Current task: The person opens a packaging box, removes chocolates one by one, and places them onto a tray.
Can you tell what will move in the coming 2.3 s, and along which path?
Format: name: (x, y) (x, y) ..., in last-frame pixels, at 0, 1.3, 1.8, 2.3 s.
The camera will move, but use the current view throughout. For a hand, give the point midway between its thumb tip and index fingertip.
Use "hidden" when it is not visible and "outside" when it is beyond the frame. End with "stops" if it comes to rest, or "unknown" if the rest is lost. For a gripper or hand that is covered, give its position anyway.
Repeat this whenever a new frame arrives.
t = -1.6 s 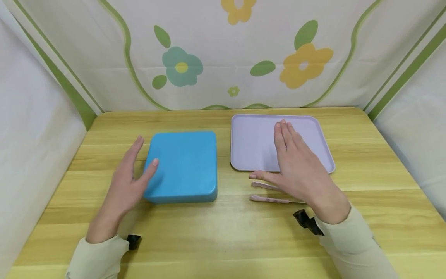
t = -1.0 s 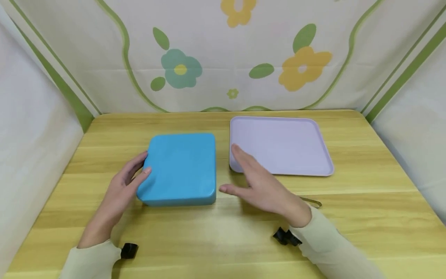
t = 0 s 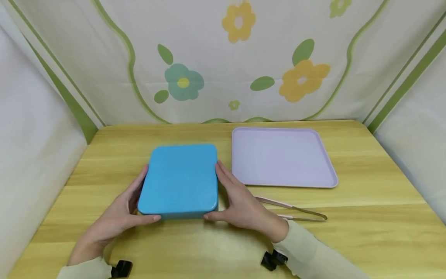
blue hinged tin lid: (180, 178) (180, 177) (177, 170) (174, 152)
left hand: (151, 191) (150, 189) (146, 179) (142, 157)
right hand: (209, 190) (209, 188) (208, 175) (210, 154)

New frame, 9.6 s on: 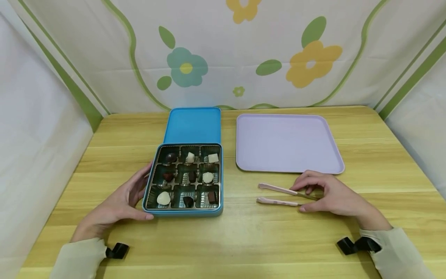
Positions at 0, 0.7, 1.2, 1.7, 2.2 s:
pink-tipped metal tongs: (294, 198) (292, 196) (289, 184) (274, 158) (247, 144)
right hand: (297, 202) (293, 200) (290, 187) (274, 162) (247, 146)

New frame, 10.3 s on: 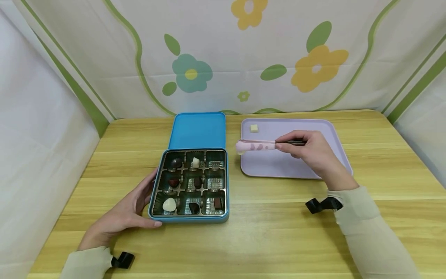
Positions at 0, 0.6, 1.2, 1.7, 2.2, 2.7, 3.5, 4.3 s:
pink-tipped metal tongs: (275, 145) (284, 142) (286, 141) (284, 138) (266, 150) (254, 170) (248, 183) (244, 179)
round white chocolate: (241, 152) (256, 145) stops
right hand: (277, 144) (288, 141) (291, 140) (287, 137) (268, 150) (257, 171) (249, 187) (246, 181)

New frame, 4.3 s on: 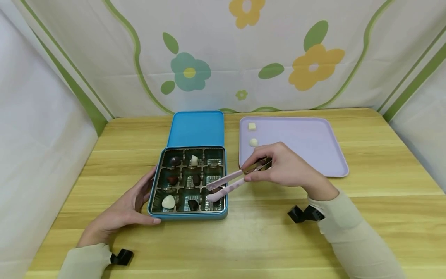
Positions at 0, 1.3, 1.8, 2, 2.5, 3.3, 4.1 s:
pink-tipped metal tongs: (242, 176) (282, 165) (291, 160) (289, 159) (293, 160) (287, 159) (242, 148)
rectangular brown chocolate: (217, 199) (246, 177) (257, 166) stops
right hand: (244, 178) (286, 164) (293, 160) (293, 159) (295, 160) (289, 159) (243, 149)

